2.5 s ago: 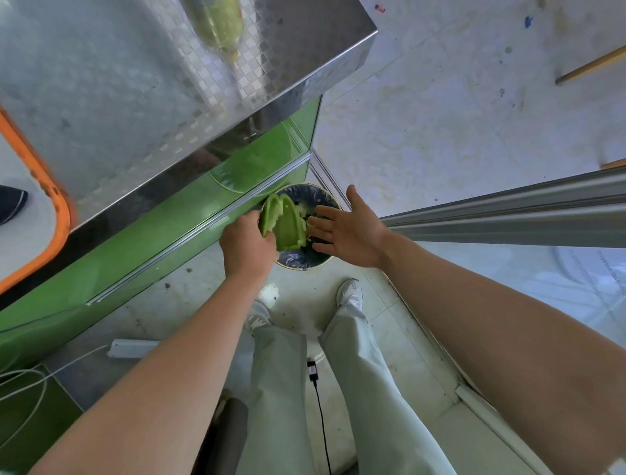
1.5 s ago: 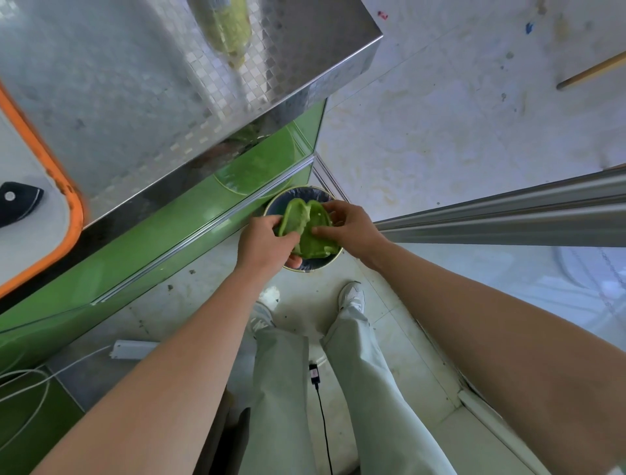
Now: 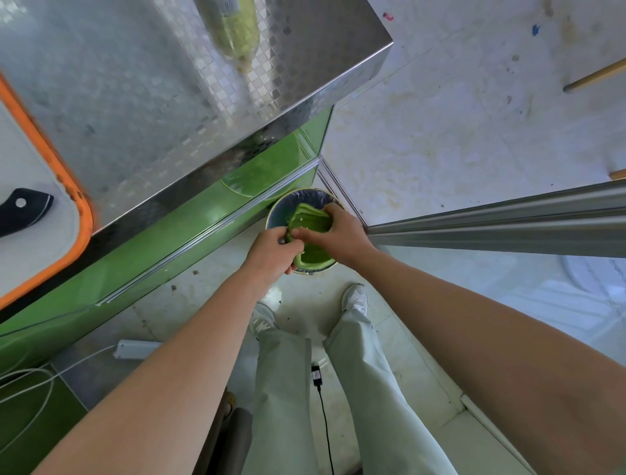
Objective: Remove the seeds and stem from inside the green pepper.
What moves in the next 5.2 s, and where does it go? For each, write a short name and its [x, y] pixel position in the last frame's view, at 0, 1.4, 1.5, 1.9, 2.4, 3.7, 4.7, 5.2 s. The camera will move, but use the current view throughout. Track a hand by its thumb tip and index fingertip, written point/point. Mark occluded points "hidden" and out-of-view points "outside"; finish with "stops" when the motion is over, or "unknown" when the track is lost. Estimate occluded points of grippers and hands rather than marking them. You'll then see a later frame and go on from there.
hollowed green pepper half: [310, 232] [307, 238] [299, 234] [285, 223] [307, 225] [303, 230] [299, 234] [302, 227]
left hand: [297, 245]/[303, 247] [299, 252]/[300, 240] [291, 248]/[289, 232] [282, 247]/[269, 222] [296, 243]/[286, 216] [288, 237]/[287, 227] [277, 240]/[284, 244] [300, 227]/[307, 238]
right hand: [292, 230]/[316, 218] [332, 233]/[321, 237] [347, 237]/[324, 228] [347, 205]/[304, 230] [339, 197]/[320, 217] [323, 224]/[338, 212] [324, 233]/[320, 230] [327, 225]/[320, 231]

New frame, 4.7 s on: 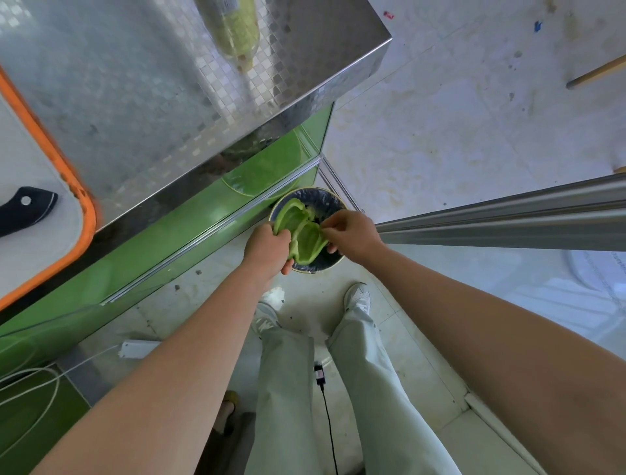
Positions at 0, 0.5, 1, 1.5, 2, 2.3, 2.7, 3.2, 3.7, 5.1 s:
hollowed green pepper half: [300, 232] [303, 224] [304, 232] [334, 220] [338, 215] [340, 212] [313, 220] [300, 222] [297, 226] [287, 229]
left hand: [279, 238]/[285, 241] [301, 224]/[308, 235] [282, 211]/[298, 239] [270, 233]/[287, 238] [301, 207]/[295, 217] [299, 197]/[298, 224] [293, 218]/[300, 226] [281, 217]/[284, 232] [275, 219]/[277, 239] [264, 221]/[267, 240]
right hand: [325, 231]/[321, 228] [328, 223]/[321, 229] [311, 225]/[315, 211] [348, 213]/[342, 215] [353, 211]/[350, 218] [355, 215]/[348, 217] [330, 238]/[332, 223] [311, 236]/[320, 230] [313, 228]/[312, 226] [316, 192]/[303, 206]

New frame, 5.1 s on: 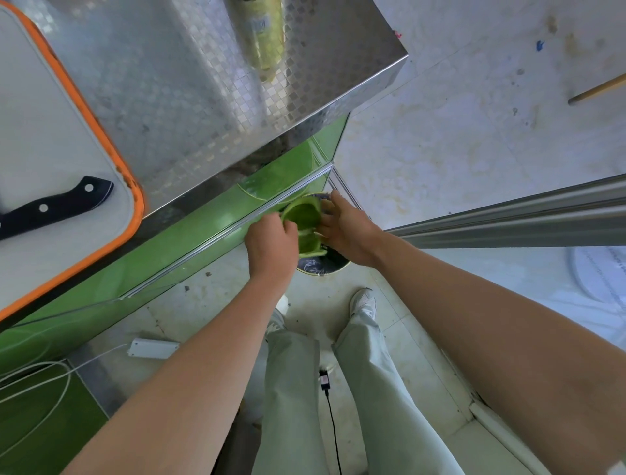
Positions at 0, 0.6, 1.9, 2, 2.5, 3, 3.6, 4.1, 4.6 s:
hollowed green pepper half: [304, 226] [302, 224] [300, 223] [299, 223] [300, 225] [300, 225] [304, 226] [304, 223] [285, 216]
left hand: [283, 219]/[285, 236] [279, 219]/[281, 238] [283, 223]/[285, 240] [282, 224]/[283, 240] [277, 227]/[292, 236] [276, 230]/[290, 233] [279, 228]/[306, 196] [277, 208]/[290, 211] [274, 205]/[277, 209]
right hand: [331, 193]/[317, 207] [338, 201]/[325, 213] [339, 228]/[330, 221] [334, 222]/[331, 217] [319, 212]/[320, 211] [341, 212]/[323, 213] [309, 204]/[300, 218] [324, 202]/[322, 191] [357, 178]/[333, 199]

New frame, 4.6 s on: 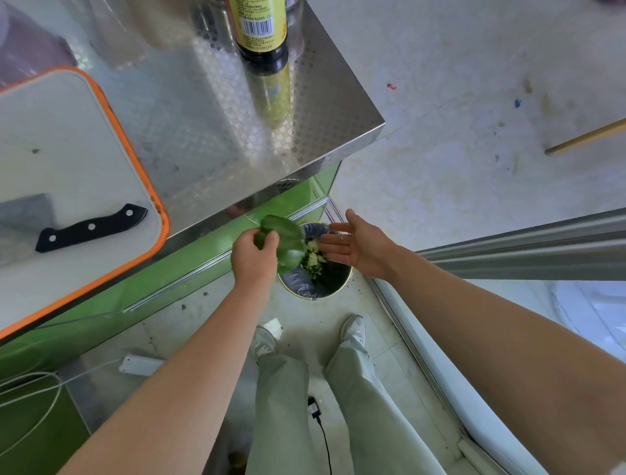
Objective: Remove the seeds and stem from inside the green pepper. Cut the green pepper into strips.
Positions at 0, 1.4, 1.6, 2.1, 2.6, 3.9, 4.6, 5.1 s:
hollowed green pepper half: [283, 242] [323, 236] [301, 246] [304, 246] [297, 244] [316, 247] [306, 256] [144, 184]
left hand: [274, 232]/[276, 235] [303, 226]/[311, 230] [282, 229]/[287, 239] [284, 235]/[292, 231] [276, 237]/[280, 230] [307, 250]/[310, 255] [281, 260]/[296, 253] [64, 267]/[89, 257]
right hand: [346, 213]/[325, 230] [339, 245]/[336, 242] [328, 247]/[335, 239] [337, 224]/[323, 243] [326, 234]/[320, 246] [326, 238]/[333, 239] [330, 248]/[323, 254] [188, 193]/[193, 195]

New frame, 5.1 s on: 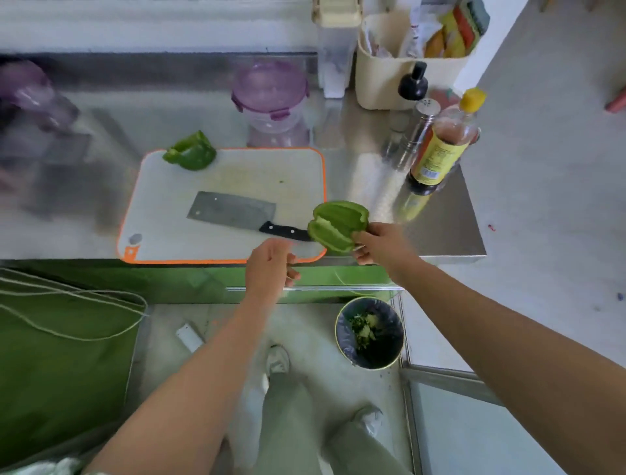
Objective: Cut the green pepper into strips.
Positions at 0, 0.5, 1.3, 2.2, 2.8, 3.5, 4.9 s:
hollowed green pepper half: [338, 225] [302, 181] stops
black-handled cleaver: [249, 215] [249, 215] [255, 222] [265, 221] [293, 232] [442, 342] [384, 351]
left hand: [285, 246]/[293, 247] [201, 211]/[201, 207] [193, 198]/[196, 192] [196, 195]/[194, 198] [218, 199]/[219, 206] [386, 305]/[379, 308] [382, 327]/[380, 333]
right hand: [357, 241]/[355, 242] [311, 191]/[324, 191] [278, 241]/[272, 226] [286, 235]/[282, 221] [312, 250]/[309, 240] [459, 370]/[464, 364] [406, 334]/[408, 319]

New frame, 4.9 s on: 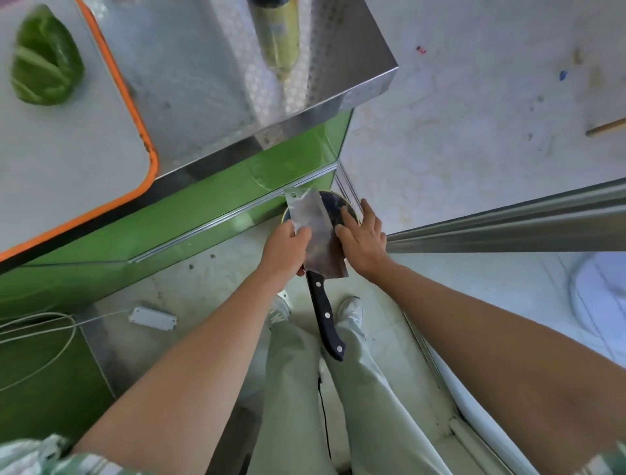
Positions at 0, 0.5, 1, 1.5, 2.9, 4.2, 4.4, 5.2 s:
black-handled cleaver: [319, 255] [308, 257] [301, 252] [296, 248] [309, 244] [301, 244] [303, 245] [322, 234]
left hand: [303, 231]/[300, 240] [294, 231]/[289, 241] [283, 230]/[284, 241] [276, 226]/[276, 238] [299, 219]/[294, 229] [276, 226]/[281, 235] [281, 226]/[285, 233] [319, 243]/[286, 223]
right hand: [338, 224]/[337, 204] [325, 208]/[324, 189] [328, 207]/[315, 188] [321, 225]/[325, 210] [325, 210]/[308, 200] [321, 227]/[309, 219] [322, 222]/[314, 208] [364, 218]/[358, 218]

